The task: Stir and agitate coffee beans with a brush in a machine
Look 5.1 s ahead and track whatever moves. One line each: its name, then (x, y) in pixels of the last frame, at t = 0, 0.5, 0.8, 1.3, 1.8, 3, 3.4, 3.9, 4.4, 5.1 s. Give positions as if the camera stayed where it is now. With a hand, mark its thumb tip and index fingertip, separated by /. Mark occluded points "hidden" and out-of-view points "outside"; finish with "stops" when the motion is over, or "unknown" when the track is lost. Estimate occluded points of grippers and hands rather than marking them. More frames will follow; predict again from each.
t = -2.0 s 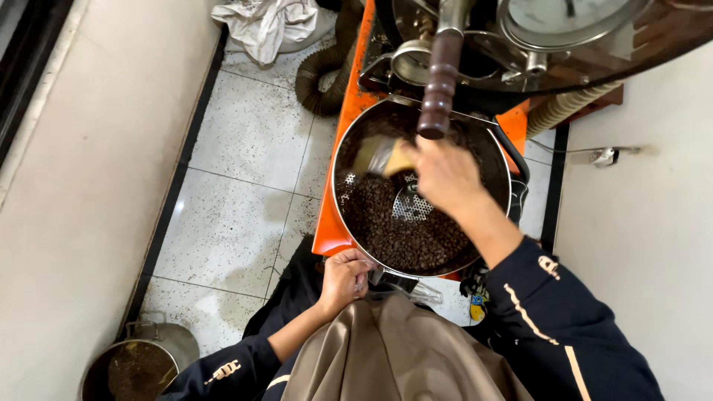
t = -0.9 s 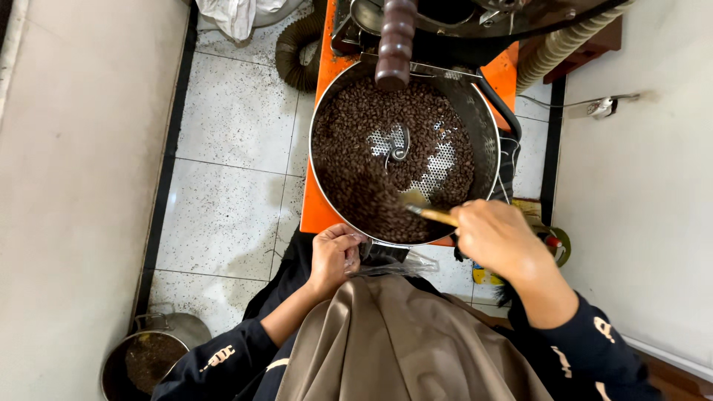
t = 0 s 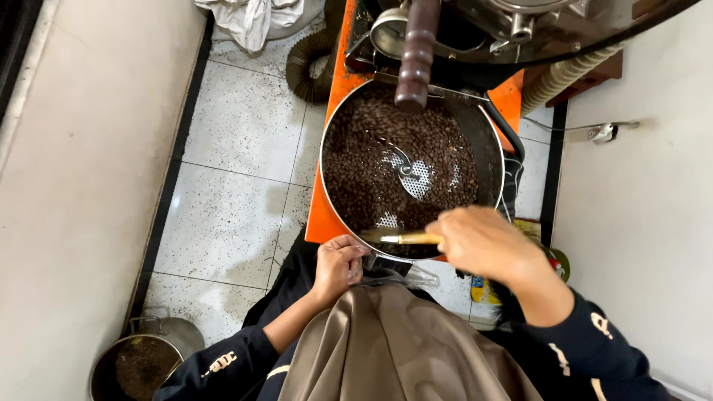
wooden-handled paint brush: (403, 238) (408, 117) (366, 167) (419, 228) (456, 185) (372, 191) (431, 126) (446, 203) (424, 220) (389, 230)
right hand: (437, 239)/(433, 243) (434, 140)/(435, 134) (412, 186)/(405, 190) (462, 231)/(449, 232) (488, 206)/(486, 208) (412, 196)/(393, 190) (464, 147)/(460, 148) (486, 217)/(481, 221) (461, 237)/(452, 236) (431, 234)/(421, 237)

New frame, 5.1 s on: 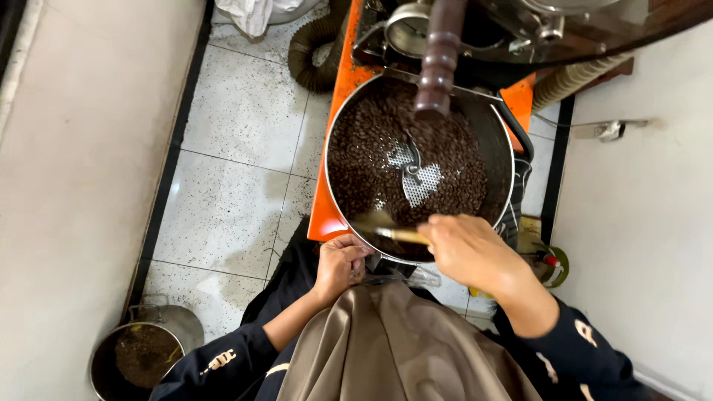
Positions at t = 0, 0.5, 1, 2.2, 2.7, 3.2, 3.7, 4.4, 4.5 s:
wooden-handled paint brush: (394, 233) (387, 144) (473, 177) (414, 239) (406, 238) (401, 131) (456, 201) (418, 246) (426, 229)
right hand: (438, 239)/(427, 240) (431, 157)/(416, 157) (516, 196)/(510, 204) (458, 244)/(445, 239) (443, 242)/(427, 237) (444, 160)/(428, 155) (496, 224)/(490, 225) (461, 250)/(445, 245) (467, 240)/(449, 232)

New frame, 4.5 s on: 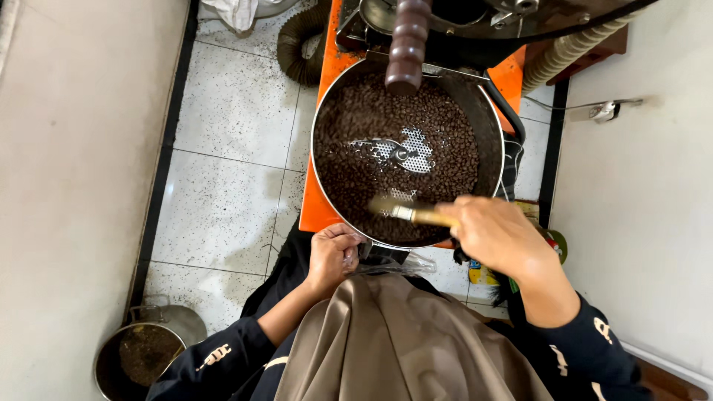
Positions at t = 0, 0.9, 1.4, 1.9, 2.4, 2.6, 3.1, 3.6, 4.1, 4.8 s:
wooden-handled paint brush: (414, 214) (446, 273) (428, 268) (468, 293) (475, 286) (468, 266) (479, 272) (470, 270) (431, 228) (424, 208)
clear plastic bag: (396, 264) (391, 266) (383, 266) (385, 266) (385, 259) (388, 253) (392, 250) (394, 262) (388, 262) (387, 263)
left hand: (360, 238)/(363, 236) (358, 236)/(357, 235) (360, 235)/(359, 234) (360, 238)/(364, 233) (359, 238)/(361, 235) (356, 234)/(355, 231) (362, 240)/(365, 236) (353, 251)/(364, 241) (354, 235)/(362, 233) (357, 241)/(363, 238)
right hand: (456, 222)/(439, 216) (441, 283)/(445, 277) (414, 263)/(421, 255) (422, 284)/(418, 290) (428, 265)/(434, 278) (431, 250)/(438, 264) (441, 246)/(445, 260) (433, 274)/(438, 267) (463, 262)/(464, 239) (467, 227)/(461, 225)

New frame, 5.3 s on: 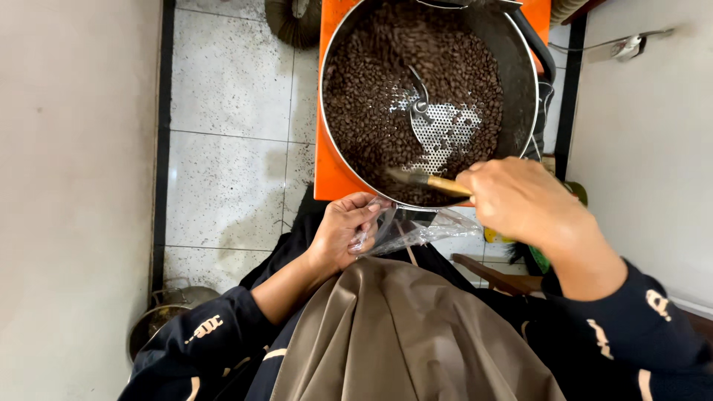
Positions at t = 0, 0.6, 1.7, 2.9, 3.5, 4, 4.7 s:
wooden-handled paint brush: (430, 182) (434, 180) (439, 173) (395, 240) (416, 273) (426, 278) (462, 53)
clear plastic bag: (414, 229) (415, 230) (421, 225) (444, 224) (422, 228) (425, 224) (416, 225)
left hand: (378, 206)/(385, 206) (379, 208)/(386, 202) (385, 206)/(388, 201) (380, 203)/(379, 205) (383, 216)/(378, 207) (380, 225)/(360, 229) (365, 214)/(364, 210)
right hand: (501, 195)/(479, 201) (482, 191)/(475, 196) (491, 185)/(486, 202) (419, 253)/(410, 233) (415, 261)/(424, 259) (439, 258)/(440, 261) (505, 94)/(492, 81)

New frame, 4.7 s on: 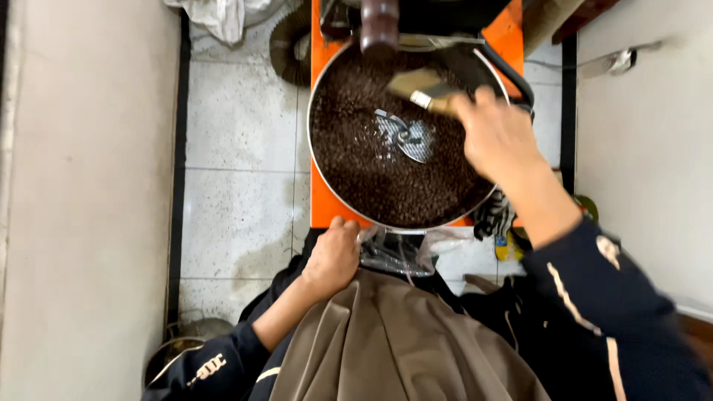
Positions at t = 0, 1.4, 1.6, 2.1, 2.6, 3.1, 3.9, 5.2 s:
wooden-handled paint brush: (428, 94) (422, 175) (368, 174) (448, 109) (438, 192) (426, 205) (418, 212) (418, 211)
left hand: (357, 243)/(356, 238) (369, 227)/(376, 256) (369, 227)/(374, 255) (366, 233)/(374, 244) (371, 233)/(373, 263) (372, 234)/(372, 265) (370, 233)/(371, 261) (366, 229)/(371, 250)
right hand: (471, 127)/(458, 115) (479, 186)/(452, 188) (423, 171)/(394, 173) (478, 125)/(484, 129) (486, 204)/(489, 214) (472, 198)/(477, 220) (461, 213)/(473, 223) (458, 209)/(460, 222)

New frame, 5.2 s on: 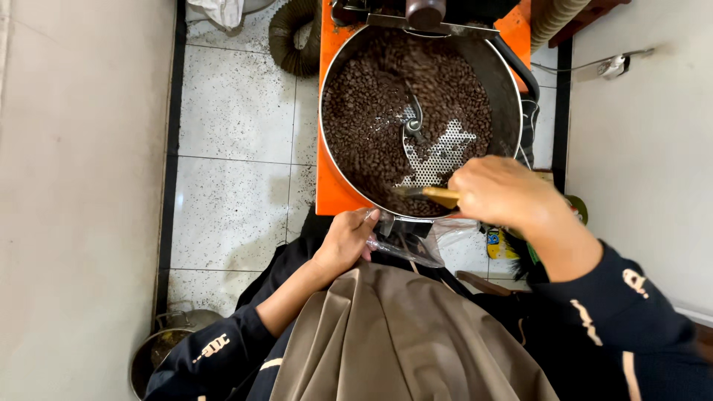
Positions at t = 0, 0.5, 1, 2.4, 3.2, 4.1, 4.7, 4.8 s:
wooden-handled paint brush: (429, 194) (430, 183) (366, 123) (431, 189) (399, 84) (447, 181) (422, 185) (399, 161)
right hand: (469, 192)/(470, 206) (470, 186)/(477, 200) (415, 130)/(398, 132) (471, 191)/(473, 199) (439, 100)/(433, 106) (493, 182)/(488, 195) (474, 179)/(464, 192) (452, 164)/(435, 168)

